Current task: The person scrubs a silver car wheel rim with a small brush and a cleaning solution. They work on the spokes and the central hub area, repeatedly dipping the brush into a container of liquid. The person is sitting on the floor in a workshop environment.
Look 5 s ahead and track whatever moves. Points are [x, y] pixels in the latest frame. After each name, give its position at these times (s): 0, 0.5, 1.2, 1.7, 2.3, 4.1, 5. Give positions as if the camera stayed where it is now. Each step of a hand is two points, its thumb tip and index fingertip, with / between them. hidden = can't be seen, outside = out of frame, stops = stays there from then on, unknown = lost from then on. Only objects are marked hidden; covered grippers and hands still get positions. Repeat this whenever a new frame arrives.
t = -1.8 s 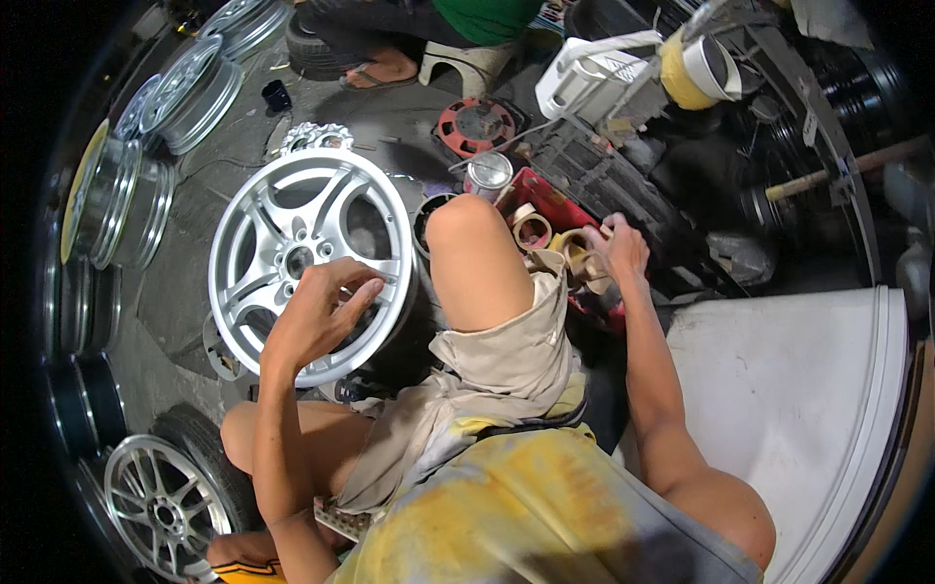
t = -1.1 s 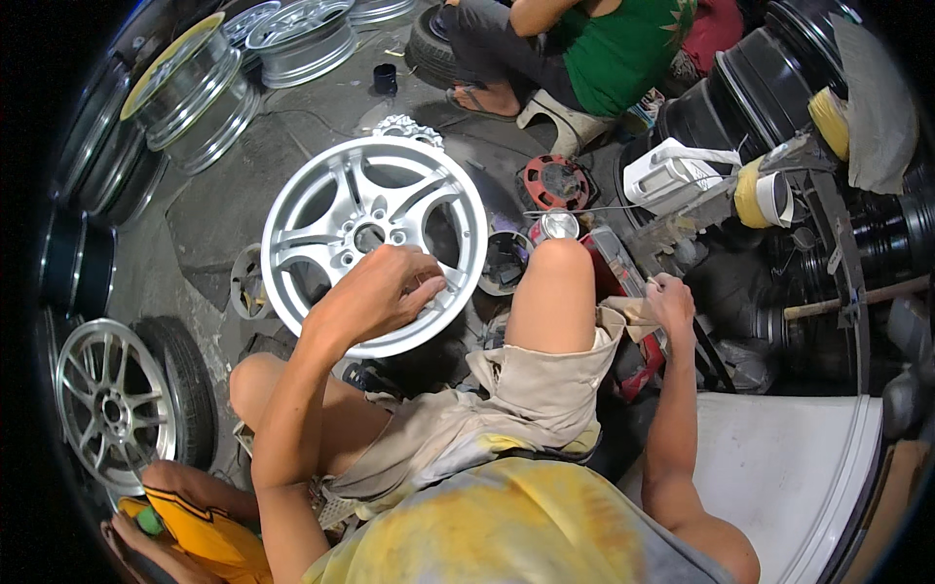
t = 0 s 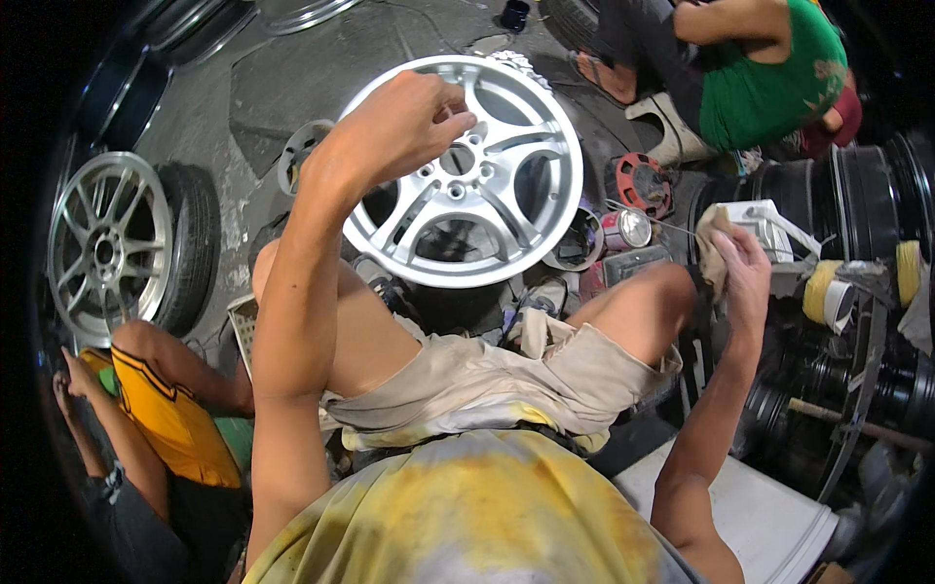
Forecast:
beige cloth rag: [713, 245] [562, 194] [561, 195] [570, 174] [559, 207] [436, 259] [521, 88]
left hand: [467, 119]/[456, 115] [390, 132]/[380, 130] [425, 139]/[418, 135] [437, 152]/[429, 144] [460, 145]/[446, 138] [294, 134]/[299, 140] [305, 132]/[302, 133]
right hand: [721, 233]/[717, 228] [567, 210]/[569, 209] [579, 218]/[565, 212] [565, 189]/[571, 171] [563, 211]/[558, 201] [431, 263]/[416, 254] [523, 80]/[523, 73]

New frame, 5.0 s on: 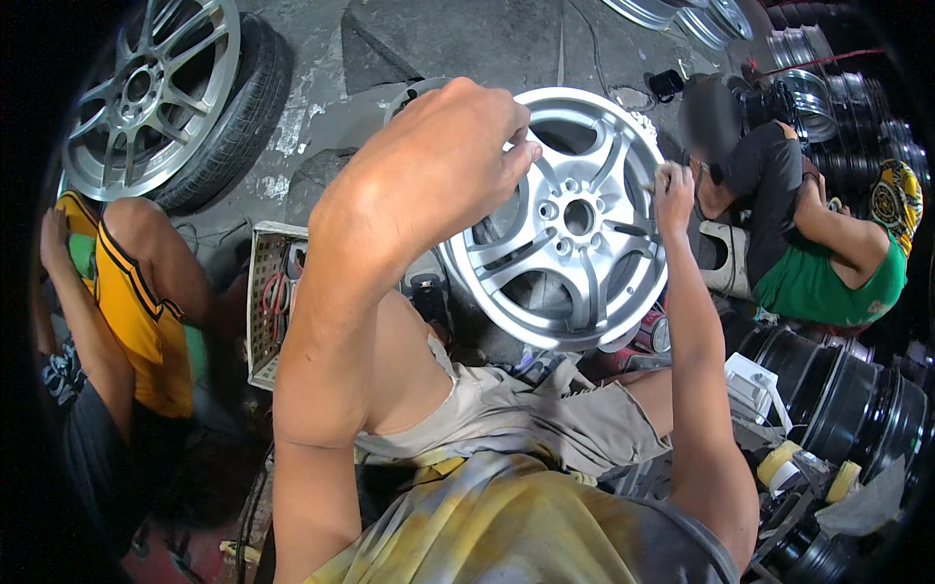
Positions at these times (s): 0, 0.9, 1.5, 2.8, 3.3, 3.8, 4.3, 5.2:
beige cloth rag: [660, 181] [627, 153] [606, 327] [505, 296] [608, 323] [573, 235] [557, 229] [499, 273]
left hand: [532, 150]/[512, 136] [606, 184]/[587, 163] [626, 217]/[589, 201] [585, 198]/[564, 172] [578, 200]/[553, 170] [585, 191]/[563, 168] [575, 190]/[554, 168] [577, 199]/[558, 180]
right hand: [662, 171]/[667, 164] [651, 176]/[642, 153] [606, 344]/[597, 329] [517, 321]/[514, 310] [602, 340]/[602, 326] [549, 260]/[547, 242] [568, 258]/[570, 245] [513, 290]/[511, 285]

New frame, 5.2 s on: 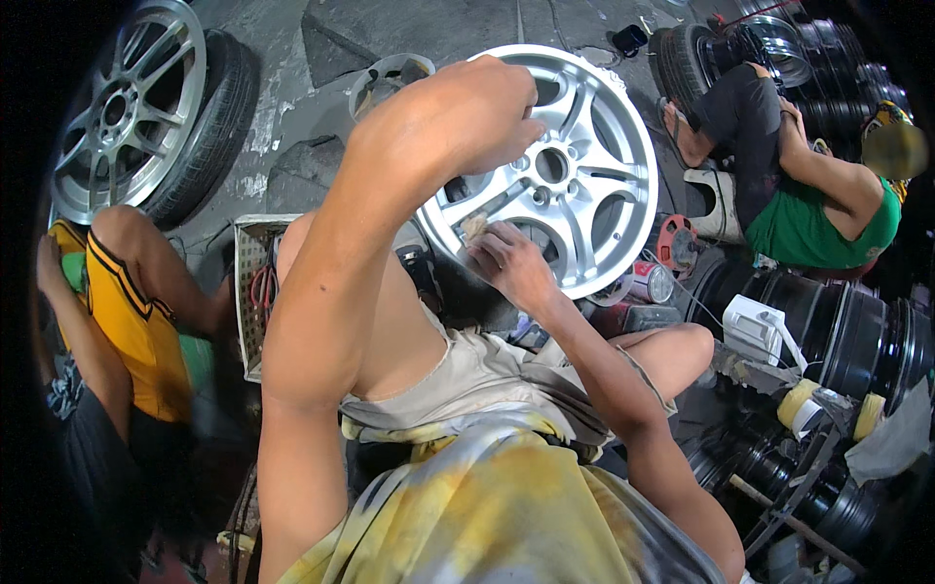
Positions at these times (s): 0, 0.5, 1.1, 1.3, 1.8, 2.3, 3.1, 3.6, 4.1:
beige cloth rag: [475, 229] [579, 173] [566, 146] [562, 151] [553, 165] [544, 179] [545, 201] [661, 177] [614, 213]
left hand: [529, 122]/[509, 111] [549, 128]/[523, 112] [552, 129]/[530, 113] [551, 132]/[530, 118] [554, 131]/[533, 113] [554, 128]/[533, 109] [550, 135]/[525, 118] [546, 130]/[526, 116] [559, 138]/[538, 123]
right hand: [492, 245]/[489, 240] [568, 182]/[577, 178] [566, 143]/[573, 131] [553, 140]/[560, 128] [540, 139]/[543, 130] [541, 170]/[539, 158] [557, 234]/[541, 215] [667, 197]/[664, 190] [618, 238]/[614, 223]

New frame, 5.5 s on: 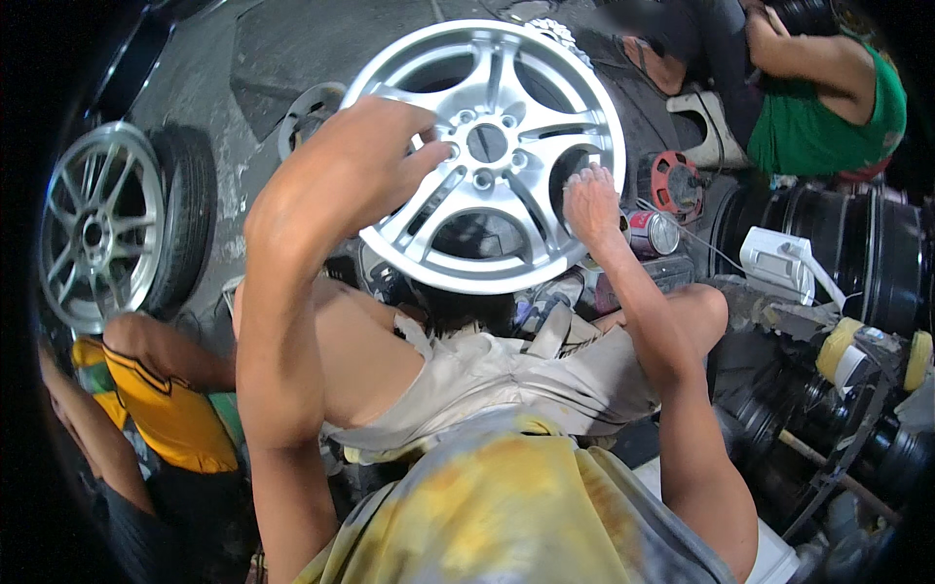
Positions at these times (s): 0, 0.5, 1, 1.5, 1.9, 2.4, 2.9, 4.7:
beige cloth rag: [590, 166] [555, 213] [564, 210] [577, 252] [544, 242] [523, 238] [563, 203] [597, 202]
left hand: [438, 147]/[427, 138] [486, 169]/[470, 158] [517, 177]/[499, 165] [557, 259]/[557, 249] [508, 247]/[538, 223] [537, 243]/[526, 218] [588, 193]/[581, 176] [603, 170]/[614, 182]
right hand: [572, 186]/[578, 185] [556, 233]/[558, 223] [557, 241]/[558, 226] [588, 255]/[586, 235] [588, 238]/[588, 235] [585, 240]/[585, 230] [584, 226]/[591, 215] [651, 224]/[629, 207]

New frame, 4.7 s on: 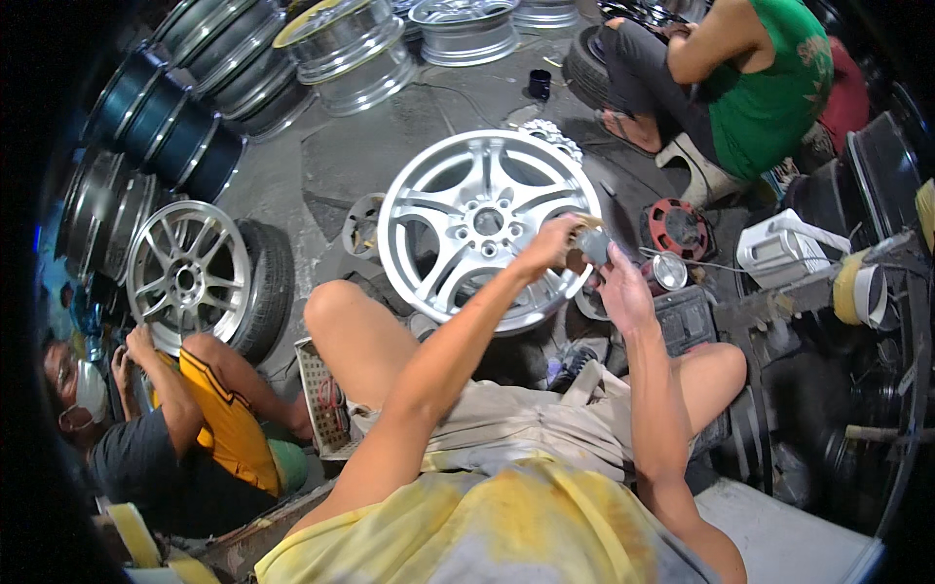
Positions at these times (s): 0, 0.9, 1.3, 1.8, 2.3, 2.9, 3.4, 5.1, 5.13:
beige cloth rag: [576, 248] [593, 267] [595, 273] [588, 254] [570, 284] [559, 260] [559, 258] [560, 265] [562, 270]
small dark sandpaper piece: [595, 245] [618, 254] [615, 259] [617, 270] [575, 284] [582, 220] [580, 232] [575, 217] [577, 223]
left hand: [571, 219]/[588, 229] [612, 255]/[604, 258] [609, 256]/[604, 259] [578, 239]/[585, 245] [564, 256]/[565, 279] [538, 243]/[555, 270] [537, 243]/[555, 267] [543, 247]/[555, 269] [543, 248]/[555, 269]
right hand: [613, 246]/[594, 239] [627, 262]/[626, 257] [620, 268]/[610, 265] [609, 272]/[604, 267] [578, 283]/[565, 278] [581, 240]/[579, 230] stops

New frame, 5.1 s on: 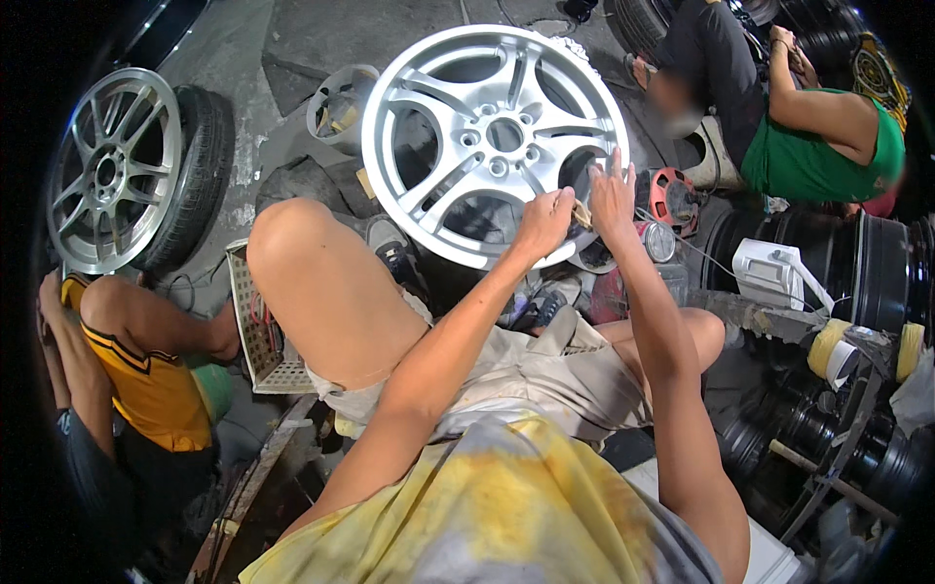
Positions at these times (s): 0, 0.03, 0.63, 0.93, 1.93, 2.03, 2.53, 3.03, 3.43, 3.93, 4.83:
beige cloth rag: [580, 215] [581, 221] [579, 220] [577, 218] [570, 205] [572, 204] [588, 192] [589, 163] [607, 191] [599, 215] [537, 251]
small dark sandpaper piece: [599, 165] [599, 173] [599, 171] [600, 170] [599, 169] [600, 171] [691, 199] [671, 223] [655, 241] [630, 233] [604, 239]
left hand: [571, 191]/[569, 215] [571, 192]/[569, 216] [570, 195]/[567, 217] [571, 192]/[565, 216] [578, 203]/[566, 186] [581, 209]/[571, 184] [588, 206]/[585, 186] [592, 173]/[586, 174] [606, 205]/[609, 194] [583, 233]/[600, 214] [529, 264]/[540, 249]
right hand: [598, 187]/[598, 174] [598, 191]/[598, 178] [596, 192]/[599, 179] [594, 189]/[598, 177] [593, 189]/[597, 174] [595, 191]/[598, 176] [673, 228]/[670, 209] [668, 241]/[665, 223] [660, 247]/[655, 234] [636, 236]/[632, 227] [604, 246]/[606, 231]

